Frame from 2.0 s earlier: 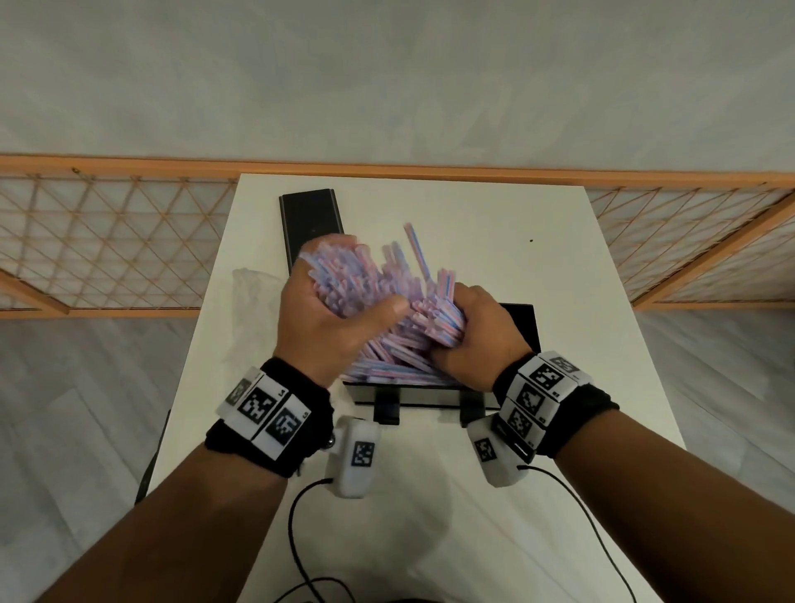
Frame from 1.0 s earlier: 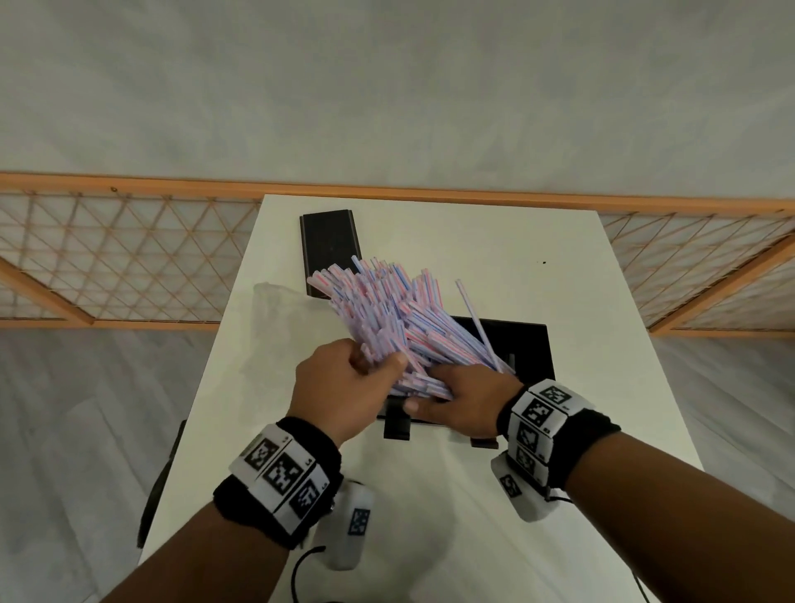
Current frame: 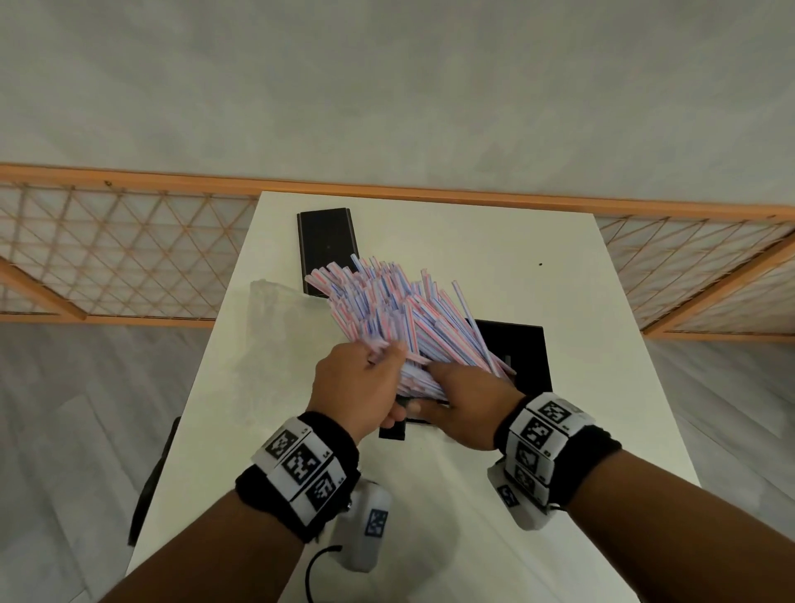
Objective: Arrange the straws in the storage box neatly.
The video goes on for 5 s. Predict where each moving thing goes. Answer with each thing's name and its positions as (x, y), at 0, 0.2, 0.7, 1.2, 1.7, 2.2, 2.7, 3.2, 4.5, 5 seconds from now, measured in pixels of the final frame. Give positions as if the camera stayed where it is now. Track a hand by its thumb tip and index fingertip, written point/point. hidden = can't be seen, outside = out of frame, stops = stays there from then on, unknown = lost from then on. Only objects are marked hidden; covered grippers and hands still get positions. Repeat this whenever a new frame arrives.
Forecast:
left hand: (404, 336)/(401, 374) (387, 331)/(381, 365) (370, 328)/(353, 356) (389, 320)/(386, 321) (406, 324)/(385, 325) (418, 377)/(376, 345) (409, 380)/(381, 348) (412, 345)/(380, 332) (418, 360)/(369, 343) (421, 368)/(374, 343)
right hand: (405, 401)/(419, 389) (423, 405)/(454, 398) (427, 416)/(440, 400) (405, 419)/(425, 404) (388, 401)/(420, 389) (514, 347)/(528, 334) (456, 394)/(469, 391) (412, 418)/(446, 412) (405, 394)/(420, 364) (439, 322)/(427, 308)

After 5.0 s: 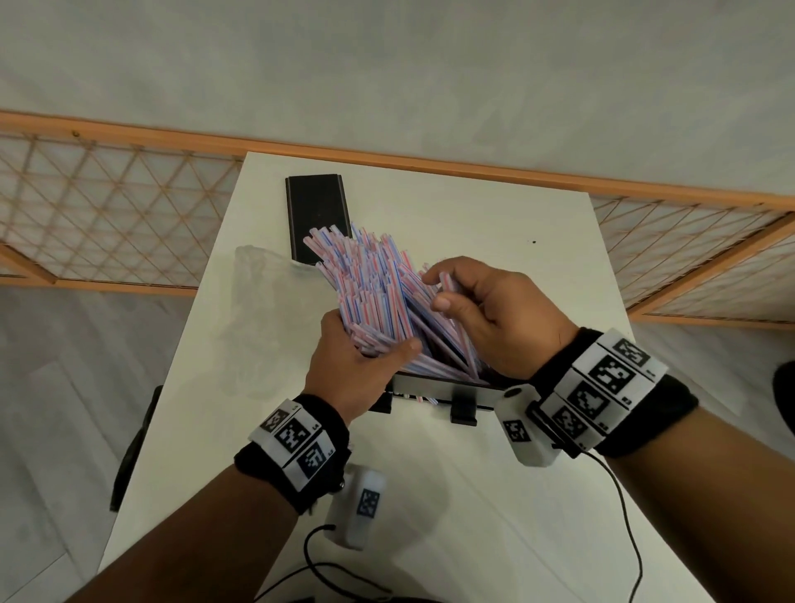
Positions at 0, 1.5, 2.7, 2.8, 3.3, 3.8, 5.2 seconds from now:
left hand: (416, 341)/(367, 315) (413, 340)/(357, 303) (407, 320)/(359, 305) (414, 320)/(359, 306) (411, 324)/(355, 293) (389, 296)/(355, 295) (415, 318)/(345, 284)
right hand: (437, 294)/(425, 280) (417, 378)/(448, 350) (397, 397)/(413, 376) (396, 395)/(408, 379) (412, 382)/(442, 349) (423, 401)/(452, 391) (430, 390)/(454, 354)

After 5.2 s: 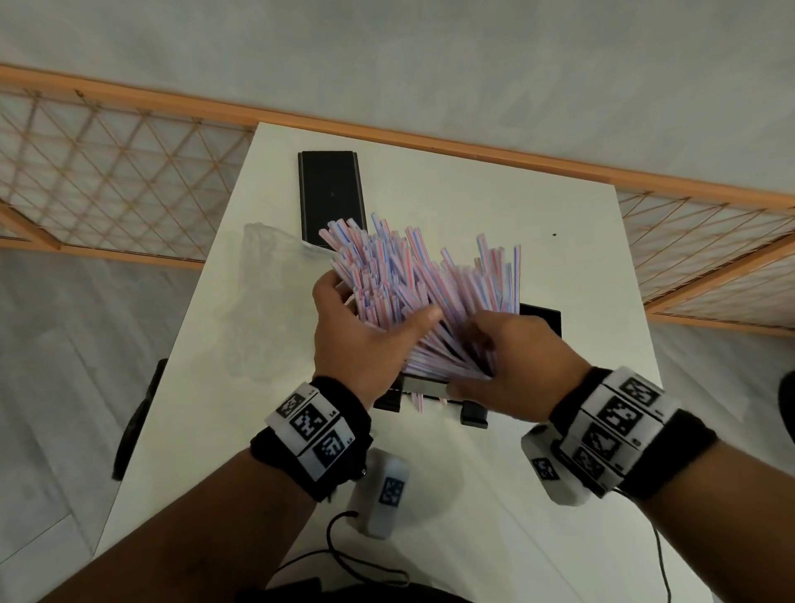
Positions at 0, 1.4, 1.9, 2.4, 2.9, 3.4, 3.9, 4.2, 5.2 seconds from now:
bunch of pink and blue striped straws: (416, 292) (413, 294) (426, 303) (409, 293) (403, 292) (427, 309) (405, 299) (407, 287) (431, 301)
left hand: (433, 313)/(360, 272) (434, 316)/(364, 274) (404, 288)/(360, 270) (419, 292)/(364, 274) (428, 306)/(360, 269) (401, 299)/(367, 280) (416, 305)/(360, 278) (435, 320)/(365, 281) (411, 287)/(357, 269)
right hand: (444, 389)/(471, 353) (430, 381)/(454, 337) (420, 395)/(445, 378) (398, 399)/(414, 364) (397, 372)/(420, 328) (437, 405)/(466, 391) (408, 412)/(434, 386) (402, 408)/(410, 361) (422, 404)/(449, 385)

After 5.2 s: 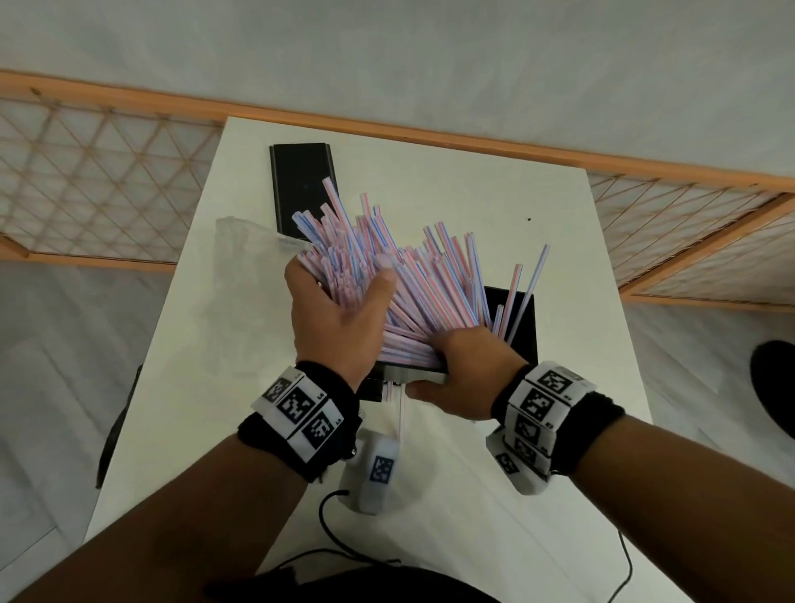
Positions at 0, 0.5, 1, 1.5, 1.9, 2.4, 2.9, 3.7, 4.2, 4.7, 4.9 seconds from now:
bunch of pink and blue striped straws: (397, 280) (394, 281) (370, 270) (391, 279) (464, 305) (464, 305) (464, 305) (409, 303) (392, 290) (401, 299) (401, 299)
left hand: (383, 272)/(330, 257) (370, 272)/(325, 259) (409, 289)/(332, 256) (400, 299)/(324, 252) (443, 235)/(412, 177) (515, 340)/(503, 335) (522, 305)/(520, 301) (296, 224)/(273, 244) (399, 284)/(339, 261) (373, 266)/(336, 255) (362, 268)/(338, 263)
right hand: (401, 388)/(428, 368) (393, 390)/(428, 371) (374, 392)/(395, 351) (394, 362)/(412, 330) (510, 300)/(542, 285) (513, 292)/(525, 306) (538, 294)/(519, 290) (422, 364)/(456, 359) (389, 373)/(408, 327) (433, 361)/(466, 337) (414, 381)/(438, 374)

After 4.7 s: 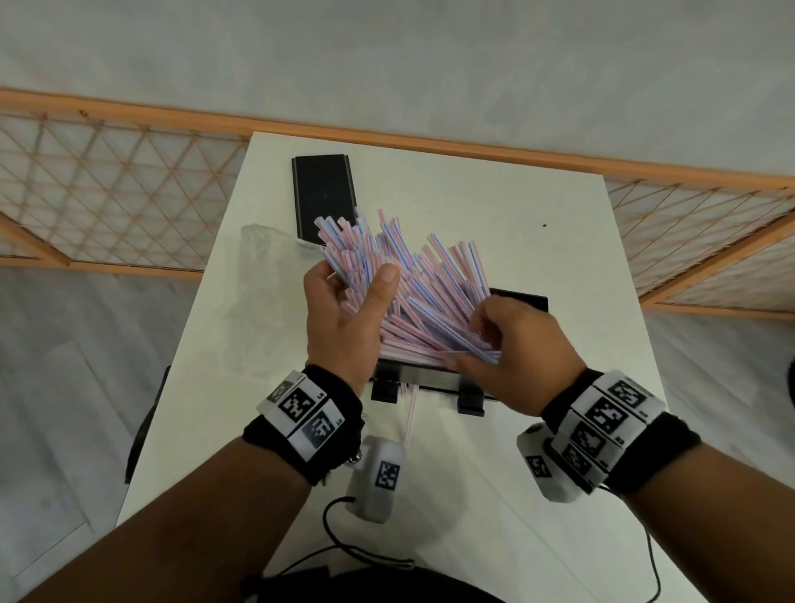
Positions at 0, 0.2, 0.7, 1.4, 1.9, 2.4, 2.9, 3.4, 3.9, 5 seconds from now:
bunch of pink and blue striped straws: (410, 292) (411, 294) (396, 288) (392, 273) (397, 273) (406, 284) (392, 274) (395, 272) (406, 276) (392, 296)
left hand: (387, 266)/(352, 258) (376, 268)/(354, 265) (384, 274)/(351, 267) (403, 282)/(355, 266) (419, 294)/(349, 262) (361, 263)/(354, 268) (411, 286)/(357, 265) (417, 277)/(348, 253) (424, 288)/(351, 259) (370, 264)/(344, 262)
right hand: (445, 360)/(477, 337) (426, 380)/(450, 375) (404, 389)/(445, 376) (398, 388)/(411, 348) (407, 376)/(440, 332) (407, 387)/(426, 362) (390, 385)/(405, 346) (384, 356)/(406, 333) (382, 353)/(403, 317) (410, 377)/(441, 356)

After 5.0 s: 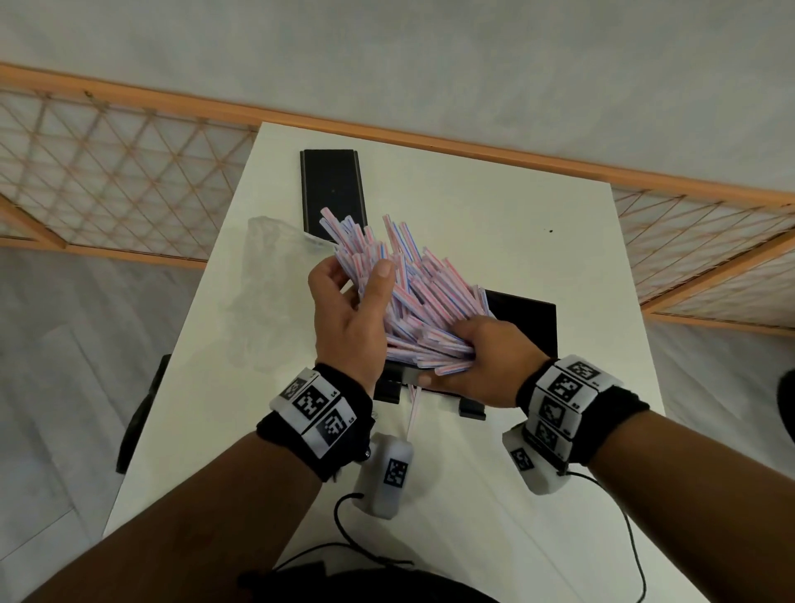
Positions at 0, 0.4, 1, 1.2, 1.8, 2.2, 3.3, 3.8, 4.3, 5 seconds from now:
bunch of pink and blue striped straws: (412, 298) (405, 290) (423, 301) (424, 295) (415, 289) (414, 277) (418, 287) (427, 297) (423, 285) (416, 277)
left hand: (385, 264)/(356, 260) (384, 269)/(356, 260) (386, 274)/(361, 267) (387, 273)/(361, 272) (396, 276)/(363, 268) (429, 291)/(366, 266) (427, 304)/(359, 261) (401, 280)/(366, 269) (418, 279)/(365, 265) (425, 285)/(367, 266)
right hand: (417, 379)/(448, 359) (402, 385)/(429, 364) (439, 395)/(467, 375) (434, 393)/(445, 365) (411, 394)/(442, 375) (394, 399)/(421, 361) (424, 377)/(446, 333) (438, 393)/(457, 370) (418, 405)/(444, 380) (400, 399)/(428, 356)

